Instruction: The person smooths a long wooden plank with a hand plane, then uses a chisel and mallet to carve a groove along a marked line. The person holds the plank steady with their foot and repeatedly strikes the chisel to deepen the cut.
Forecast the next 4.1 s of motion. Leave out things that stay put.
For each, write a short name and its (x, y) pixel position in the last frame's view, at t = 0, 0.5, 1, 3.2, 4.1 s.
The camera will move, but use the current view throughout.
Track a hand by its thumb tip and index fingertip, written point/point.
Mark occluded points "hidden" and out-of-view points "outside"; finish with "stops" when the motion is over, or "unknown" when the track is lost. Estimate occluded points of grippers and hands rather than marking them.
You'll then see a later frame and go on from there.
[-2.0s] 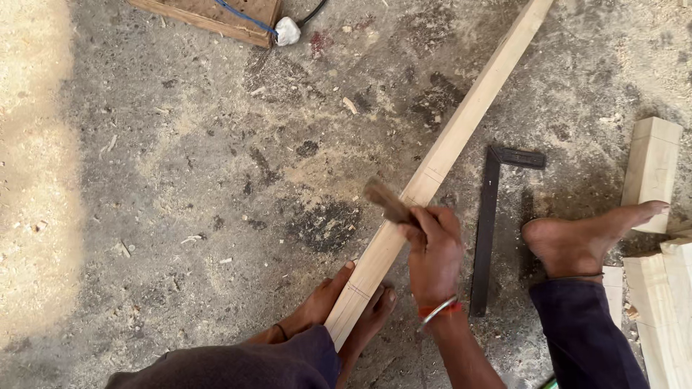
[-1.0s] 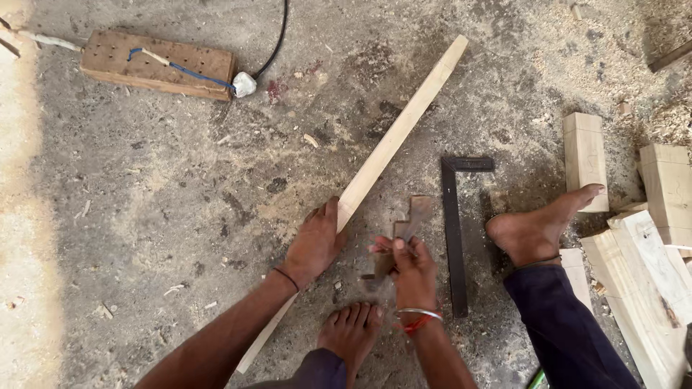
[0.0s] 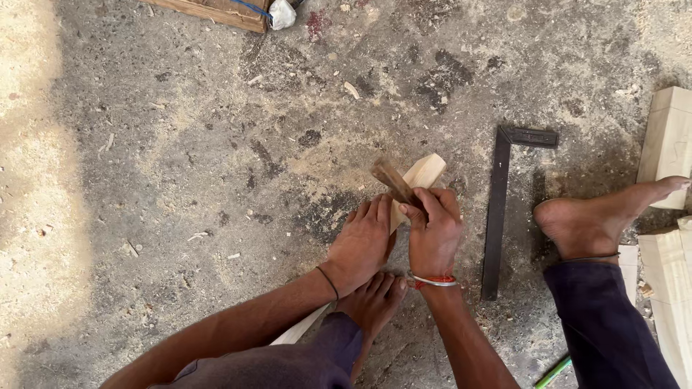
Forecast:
long wooden plank: (398, 212) (397, 197) (392, 203) outside (530, 36)
notched wooden gauge tool: (398, 186) (403, 163) (393, 173) (630, 8) hidden
right hand: (406, 209)/(416, 193) (414, 183)/(423, 166) (406, 188)/(414, 172) outside outside

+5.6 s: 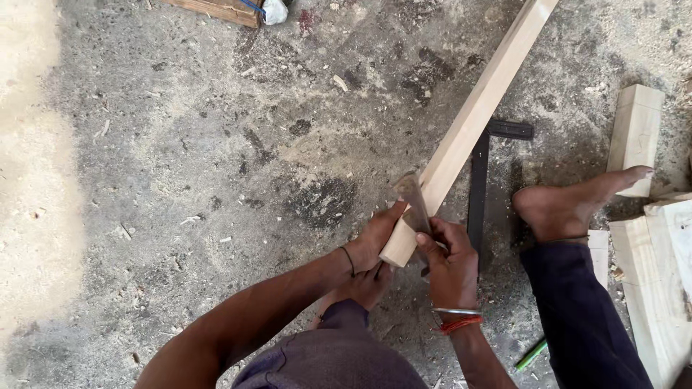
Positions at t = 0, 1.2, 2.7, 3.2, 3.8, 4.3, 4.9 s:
long wooden plank: (470, 124) (466, 131) hidden hidden (460, 148) (462, 128) (406, 131)
notched wooden gauge tool: (415, 211) (386, 260) hidden hidden (394, 184) (400, 188) (322, 229)
right hand: (423, 233)/(425, 221) (392, 278)/(401, 261) (548, 147)/(562, 132) unknown

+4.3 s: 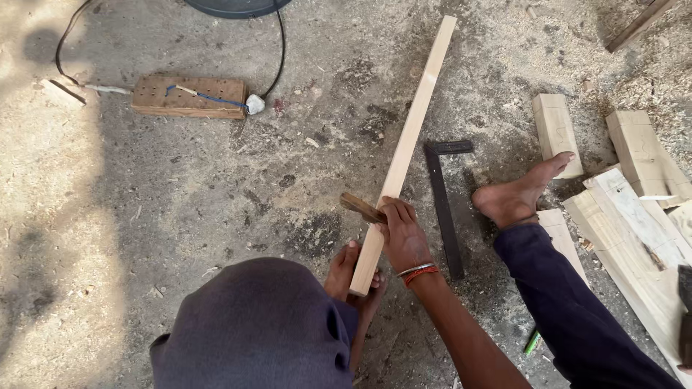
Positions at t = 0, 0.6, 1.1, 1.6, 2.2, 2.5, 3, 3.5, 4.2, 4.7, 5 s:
long wooden plank: (403, 157) (367, 169) (348, 190) (343, 215) (351, 240) (359, 224) (369, 238) (368, 241) (365, 241) (363, 243) (364, 236)
notched wooden gauge tool: (365, 210) (308, 252) (356, 243) (406, 226) (383, 174) (364, 201) (383, 164) (382, 209) (365, 219) (360, 224) (401, 155)
left hand: (352, 241)/(369, 248) (368, 252)/(371, 254) (374, 287)/(372, 272) (367, 284)/(365, 265) (337, 279)/(325, 249) (360, 244)/(346, 221) (365, 260)/(355, 235) (367, 269)/(358, 244) (366, 262)/(353, 239) stops
right hand: (379, 223)/(383, 208) (326, 265)/(327, 247) (359, 252)/(356, 250) (407, 223)/(403, 227) (386, 192)/(389, 185) (371, 219)/(376, 206) (388, 176)/(394, 166) (386, 228)/(390, 218) (374, 227)/(377, 213) (370, 244)/(374, 231) (401, 173)/(407, 167)

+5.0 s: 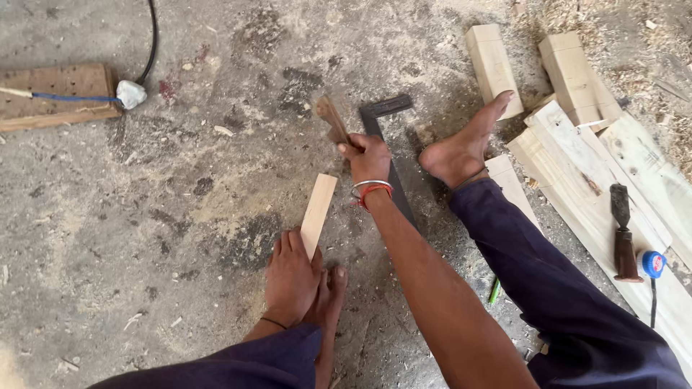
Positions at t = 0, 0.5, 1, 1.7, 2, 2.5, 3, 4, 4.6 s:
long wooden plank: (314, 225) (303, 243) (308, 219) (310, 219) (309, 220) (307, 218) (305, 221) (299, 212) (275, 219)
notched wooden gauge tool: (335, 124) (550, 145) (522, 157) (502, 146) (503, 145) (415, 172) (415, 179) stops
left hand: (317, 249)/(299, 235) (300, 292)/(279, 261) (305, 261)/(281, 233) (311, 256)/(289, 231) (311, 258)/(287, 233) (310, 256)/(289, 230) (305, 252)/(285, 226) (292, 243)/(279, 218) (321, 282)/(310, 269)
right hand: (339, 147)/(345, 137) (538, 155)/(537, 162) (510, 172)/(516, 174) (496, 163)/(507, 159) (496, 162)/(506, 155) (408, 186)/(424, 168) (402, 235)/(403, 213) (403, 238)/(404, 223) (403, 237)/(404, 227)

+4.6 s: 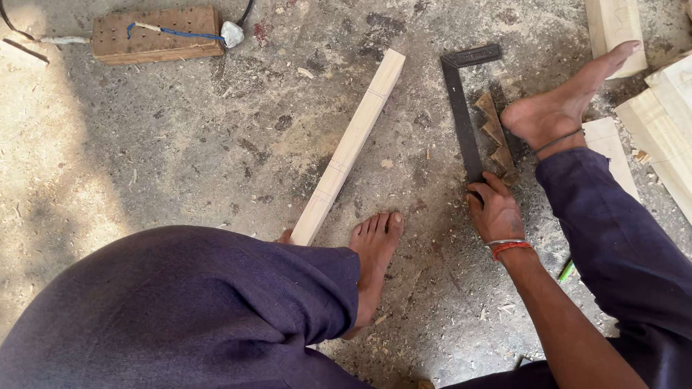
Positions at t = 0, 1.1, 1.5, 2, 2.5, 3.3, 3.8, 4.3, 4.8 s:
long wooden plank: (344, 157) (369, 124) (366, 130) (370, 119) stops
left hand: (380, 223)/(371, 212) (344, 216)/(322, 182) (337, 213)/(321, 190) (257, 166)/(256, 162) (260, 77)/(267, 70) (200, 212)/(188, 206) (193, 230)/(178, 230) (186, 224)/(180, 225) (221, 157)/(218, 157)
right hand: (470, 195)/(472, 185) (469, 202)/(474, 188) (476, 182)/(483, 162) (639, 279)/(656, 232) (391, 226)/(388, 204) (445, 238)/(444, 226) (448, 221)/(459, 244) (427, 202)/(439, 205) (403, 198)/(419, 187)

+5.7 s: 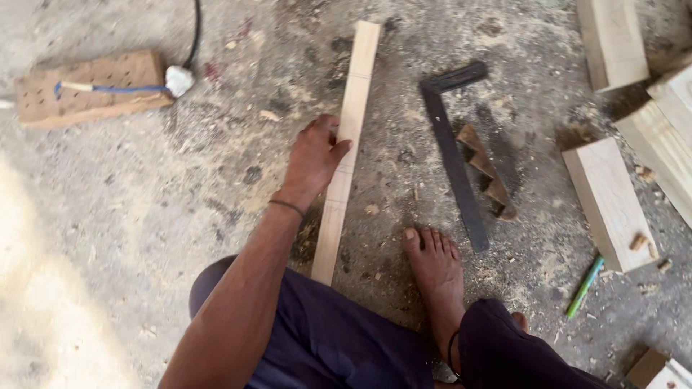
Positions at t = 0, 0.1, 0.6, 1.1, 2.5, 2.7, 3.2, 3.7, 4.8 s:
chisel with pale-topped handle: hidden hidden hidden (295, 128) (342, 104) (355, 93) (394, 83) (409, 94) (390, 109)
wooden-handled hammer: hidden hidden hidden hidden (561, 141) (546, 124) (565, 175) (547, 172) (538, 162)
left hand: (346, 144)/(336, 127) (348, 136)/(337, 124) (367, 112)/(380, 112) (260, 83)/(269, 91) (360, 157)/(346, 161) (371, 165)/(363, 150) (375, 156)/(374, 108) (387, 151)/(388, 133) (381, 154)/(376, 148)
right hand: (411, 240)/(425, 228) (415, 241)/(427, 227) (424, 217)/(439, 207) (431, 221)/(437, 207) (587, 96)/(591, 154) (527, 180)/(532, 180) (485, 220)/(494, 219) (504, 173)/(527, 216) (458, 171)/(472, 192)

